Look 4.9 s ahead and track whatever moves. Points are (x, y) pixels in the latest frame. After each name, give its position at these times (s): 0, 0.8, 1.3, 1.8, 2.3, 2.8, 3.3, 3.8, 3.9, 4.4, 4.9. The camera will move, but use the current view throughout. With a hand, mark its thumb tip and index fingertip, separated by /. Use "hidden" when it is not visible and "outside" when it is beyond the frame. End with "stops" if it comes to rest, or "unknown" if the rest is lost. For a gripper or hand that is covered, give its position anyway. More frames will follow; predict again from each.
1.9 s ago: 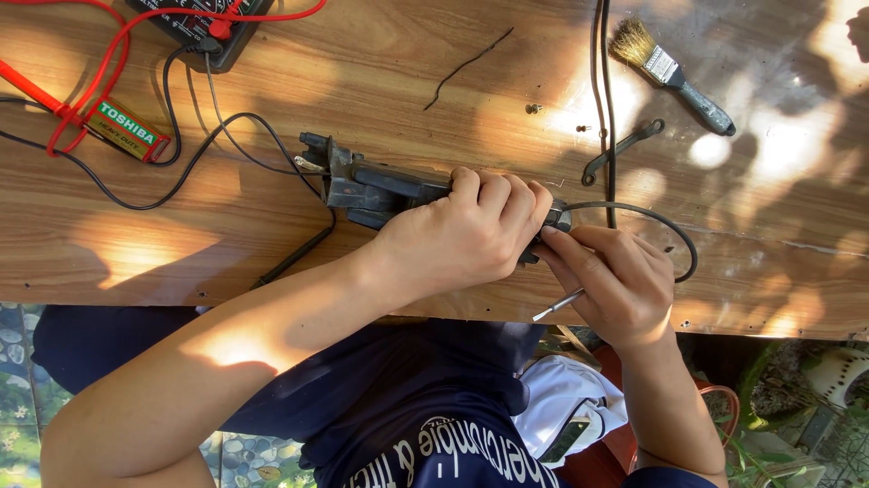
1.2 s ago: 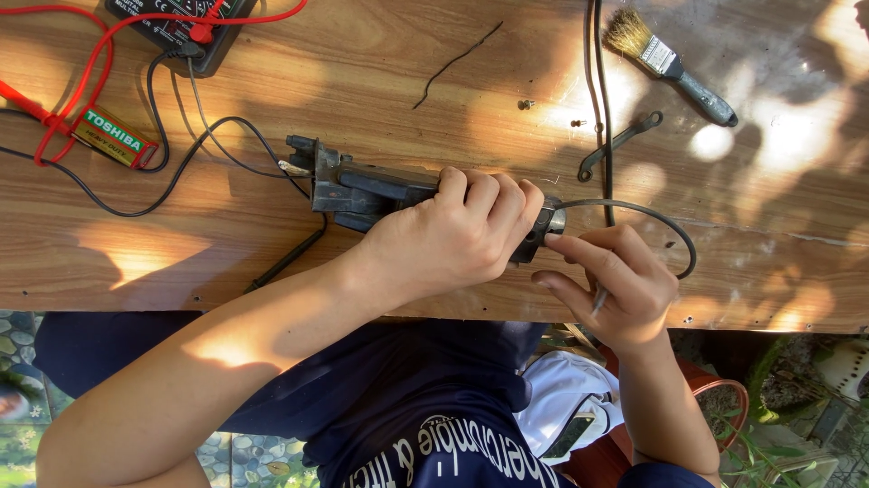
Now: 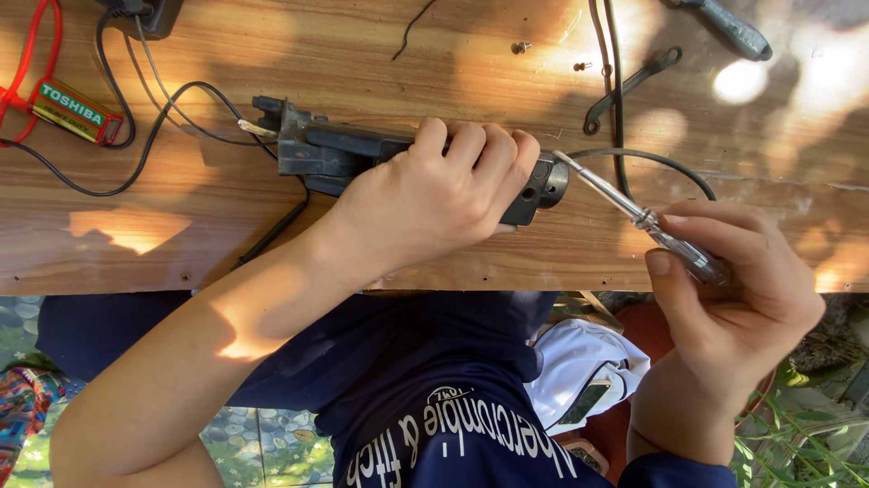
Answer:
clear-handled tester screwdriver: (646, 221) (651, 240) (631, 235) (626, 242) (599, 234) (607, 236) (605, 242) (570, 272) (545, 262) (589, 266) (657, 273)
black plastic fan housing with cord: (413, 163) (418, 164) (411, 164) (415, 169) (411, 166) (415, 164) (417, 160) (417, 239) (409, 234) (380, 215) (407, 167)
left hand: (483, 147)/(510, 118) (486, 150)/(519, 120) (487, 155)/(514, 119) (482, 154)/(508, 124) (496, 176)/(508, 123) (494, 163)/(507, 121) (492, 146)/(510, 119) (490, 275)/(488, 198) (486, 277)/(482, 198) (468, 249)/(456, 179) (512, 234)/(524, 139)
right hand: (645, 254)/(677, 231) (662, 249)/(691, 230) (617, 228)/(657, 219) (583, 229)/(623, 224) (588, 235)/(628, 233) (593, 244)/(626, 241) (586, 254)/(615, 240) (559, 273)/(549, 262) (538, 266)/(536, 260) (496, 269)/(519, 267) (647, 272)/(656, 240)

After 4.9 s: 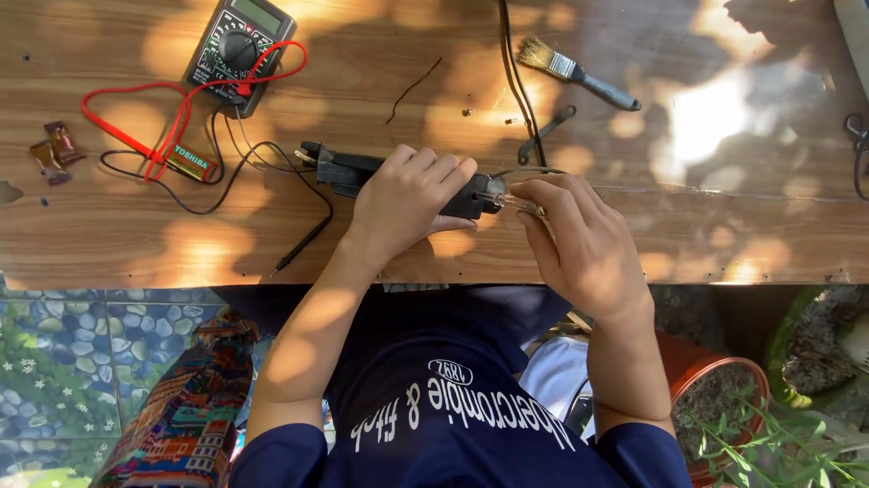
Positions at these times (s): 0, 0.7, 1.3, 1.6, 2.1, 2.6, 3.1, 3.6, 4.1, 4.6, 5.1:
clear-handled tester screwdriver: (521, 205) (528, 196) (528, 191) (513, 185) (507, 182) (521, 185) (495, 183) (499, 193) (503, 202) (507, 210) (508, 200)
black plastic fan housing with cord: (403, 182) (413, 173) stops
left hand: (473, 225)/(472, 161) (483, 213)/(482, 150) (483, 209)/(486, 149) (480, 211)/(486, 145) (480, 209)/(480, 143) (477, 209)/(478, 141) (479, 207)/(475, 141) (479, 207)/(481, 140) (481, 206)/(478, 139) (482, 206)/(480, 136) (485, 213)/(486, 144)
right hand: (521, 208)/(513, 184) (529, 195)/(529, 175) (535, 195)/(525, 179) (544, 197)/(526, 185) (531, 197)/(519, 181) (542, 190)/(535, 172) (518, 203)/(506, 181) (534, 184)/(546, 176) (553, 183)/(553, 179) (503, 206)/(543, 199) (567, 199)/(562, 192)

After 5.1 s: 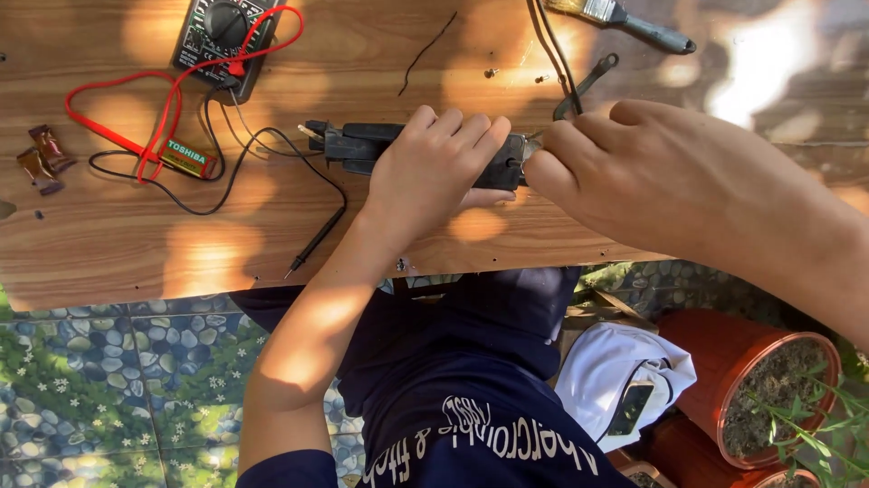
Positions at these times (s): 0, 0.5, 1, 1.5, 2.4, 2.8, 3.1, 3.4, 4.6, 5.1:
clear-handled tester screwdriver: (523, 171) hidden hidden hidden hidden hidden hidden (575, 169) (563, 159) (550, 162)
black plastic fan housing with cord: (421, 152) (419, 152) (424, 155) (421, 150) (422, 149) (421, 147) (432, 150) (433, 153) (421, 173) (417, 173)
left hand: (501, 193)/(493, 116) (495, 192)/(492, 118) (498, 189)/(481, 130) (498, 191)/(492, 116) (502, 185)/(484, 118) (506, 184)/(489, 116) (516, 183)/(488, 129) (512, 183)/(493, 135) (489, 202)/(485, 132) (492, 200)/(481, 129)
right hand: (590, 161)/(582, 153) (574, 161)/(571, 151) (553, 160)/(557, 142) (567, 158)/(563, 154) (551, 159)/(577, 176) (536, 158)/(573, 167) (533, 145)/(557, 138) (542, 143)/(535, 148) (595, 129)/(573, 178) (615, 134)/(552, 190)

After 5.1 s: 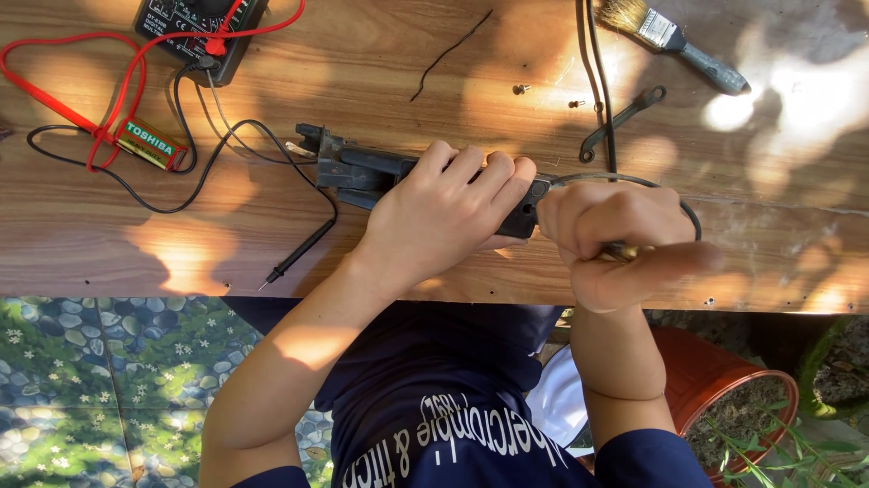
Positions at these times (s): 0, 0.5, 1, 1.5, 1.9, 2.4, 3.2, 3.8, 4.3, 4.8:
clear-handled tester screwdriver: (608, 245) (576, 270) (573, 251) (591, 249) (615, 255) (643, 244) (612, 246) hidden hidden hidden
black plastic fan housing with cord: (429, 186) (429, 183) (422, 168) (432, 162) (464, 164) (460, 159) (438, 158) (443, 149) stops
left hand: (509, 227)/(516, 152) (502, 192)/(511, 152) (507, 192)/(506, 139) (523, 212)/(511, 133) (544, 216)/(544, 141) (534, 216)/(539, 150) (534, 209)/(533, 138) (546, 204)/(533, 123) (546, 207)/(532, 132) (541, 215)/(533, 135)
right hand: (719, 260)/(596, 265) (669, 304)/(572, 279) (608, 246)/(578, 267) (691, 247)/(598, 241) (701, 268)/(608, 252) (629, 264)/(601, 271) (694, 255)/(613, 280) (654, 237)/(584, 267) (585, 252)/(547, 283) (579, 239)/(599, 280)

